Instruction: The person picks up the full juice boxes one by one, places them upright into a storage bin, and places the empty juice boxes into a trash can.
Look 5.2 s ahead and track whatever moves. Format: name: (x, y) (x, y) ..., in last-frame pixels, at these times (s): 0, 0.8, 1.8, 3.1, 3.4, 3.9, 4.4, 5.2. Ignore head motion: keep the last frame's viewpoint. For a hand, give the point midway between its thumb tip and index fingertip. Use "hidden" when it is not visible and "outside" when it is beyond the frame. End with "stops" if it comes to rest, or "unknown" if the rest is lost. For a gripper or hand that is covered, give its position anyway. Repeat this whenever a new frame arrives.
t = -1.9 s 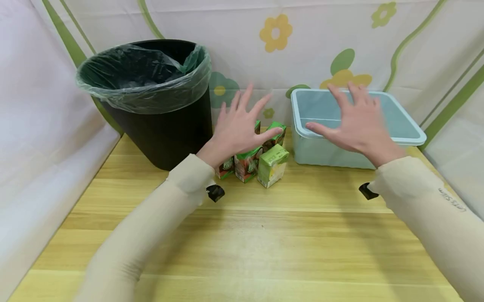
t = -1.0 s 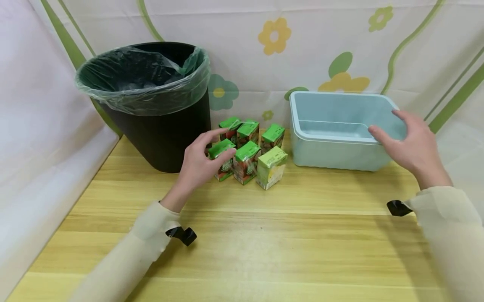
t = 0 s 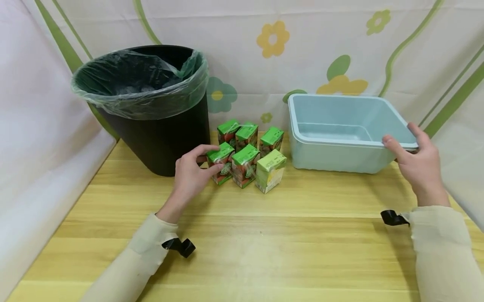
green and red juice box: (222, 163) (219, 160) (223, 136) (266, 102) (283, 96) (321, 96) (333, 108) (332, 122)
left hand: (221, 156) (215, 154) (218, 129) (257, 91) (275, 85) (315, 86) (332, 98) (332, 112)

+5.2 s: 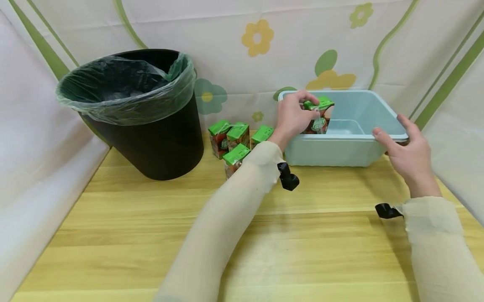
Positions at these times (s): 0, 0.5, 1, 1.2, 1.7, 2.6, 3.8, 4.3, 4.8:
green and red juice box: (319, 117) (318, 125) (318, 128) (319, 129) (306, 130) stops
left hand: (321, 107) (319, 119) (316, 122) (318, 121) (317, 117) (257, 111) (235, 154) (236, 159) (234, 159)

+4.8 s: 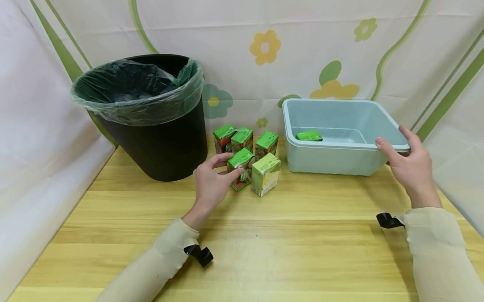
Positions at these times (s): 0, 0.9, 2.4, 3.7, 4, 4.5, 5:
green and red juice box: (242, 169) (240, 150) (303, 102) (322, 113) (322, 118) (320, 124) (320, 128)
left hand: (238, 162) (230, 144) (299, 94) (322, 105) (322, 113) (320, 117) (318, 121)

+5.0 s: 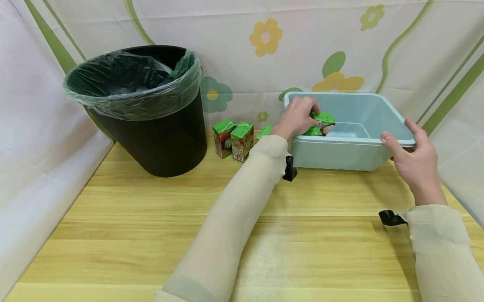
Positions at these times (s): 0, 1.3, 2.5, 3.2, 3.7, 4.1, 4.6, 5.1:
left hand: (321, 116) (321, 106) (266, 132) (267, 161) (265, 164) (262, 166) (261, 162) (260, 153)

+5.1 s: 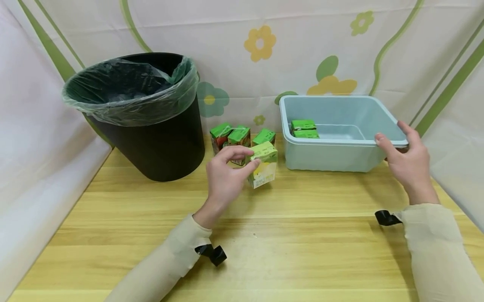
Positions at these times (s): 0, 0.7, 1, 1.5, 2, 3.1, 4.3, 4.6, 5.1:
yellow-green juice box: (262, 164) (272, 124) (287, 107) (305, 102) (331, 106) (342, 130) (331, 134) stops
left hand: (256, 156) (263, 115) (277, 97) (299, 90) (325, 99) (339, 128) (340, 120) (334, 107) (280, 77)

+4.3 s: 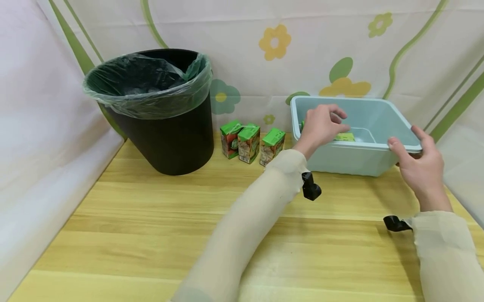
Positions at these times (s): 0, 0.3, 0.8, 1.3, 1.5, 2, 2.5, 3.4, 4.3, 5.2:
left hand: (352, 122) (346, 109) (294, 77) (215, 83) (182, 88) (121, 91) (117, 88) (120, 91) stops
right hand: (407, 134) (408, 134) (407, 134) (407, 134) (407, 134) (407, 134) (407, 134) (370, 114) (259, 127) (258, 137)

